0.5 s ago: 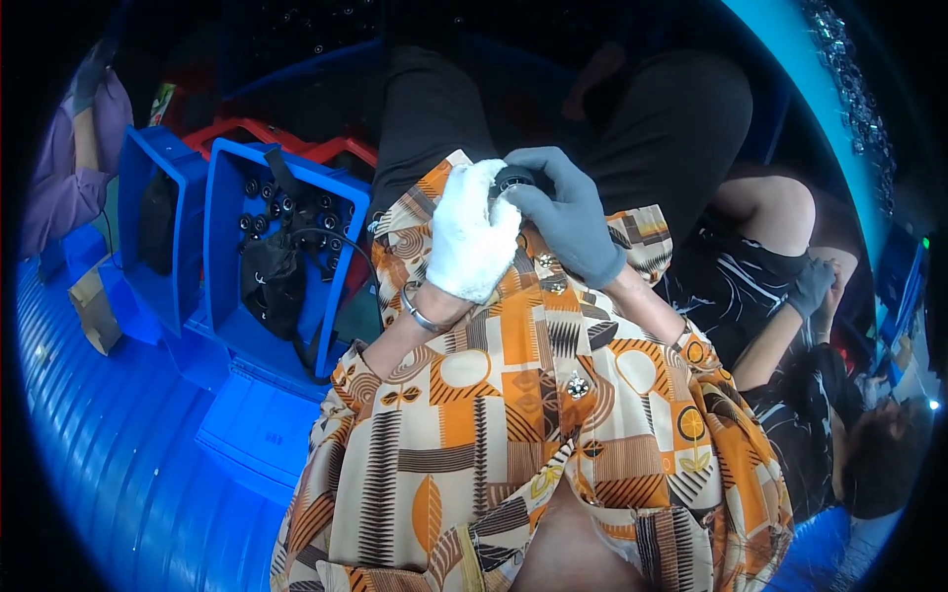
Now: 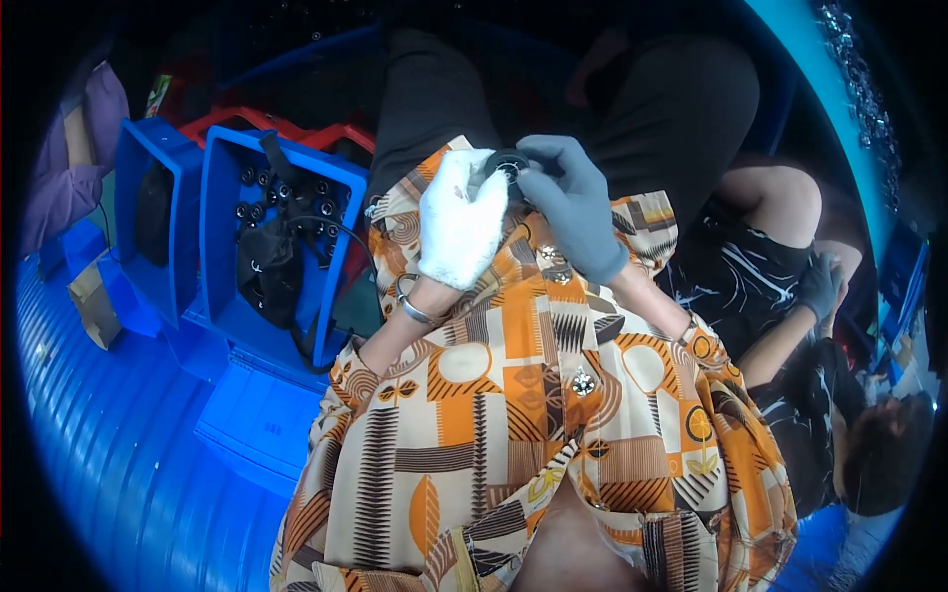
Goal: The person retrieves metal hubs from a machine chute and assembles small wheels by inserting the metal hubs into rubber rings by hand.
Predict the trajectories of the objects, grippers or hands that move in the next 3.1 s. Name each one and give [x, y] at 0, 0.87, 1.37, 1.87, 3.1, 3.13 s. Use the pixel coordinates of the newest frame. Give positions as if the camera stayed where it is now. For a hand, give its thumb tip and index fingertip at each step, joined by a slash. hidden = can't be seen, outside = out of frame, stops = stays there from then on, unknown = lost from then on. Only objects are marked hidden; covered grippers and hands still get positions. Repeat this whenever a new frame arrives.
small black rubber wheel with metal hub: [507, 170] [506, 197] [515, 212] [565, 186] hidden hidden
black rubber ring: hidden hidden [459, 280] [462, 268] [462, 178] [469, 175]
left hand: [503, 182]/[498, 163] [506, 199]/[496, 193] [504, 207]/[514, 210] [479, 179]/[504, 200] [438, 171]/[467, 139] [448, 168]/[476, 135]
right hand: [522, 179]/[520, 159] [520, 204]/[511, 180] [506, 252]/[502, 194] [532, 229]/[562, 152] [803, 6]/[814, 0] [799, 4]/outside

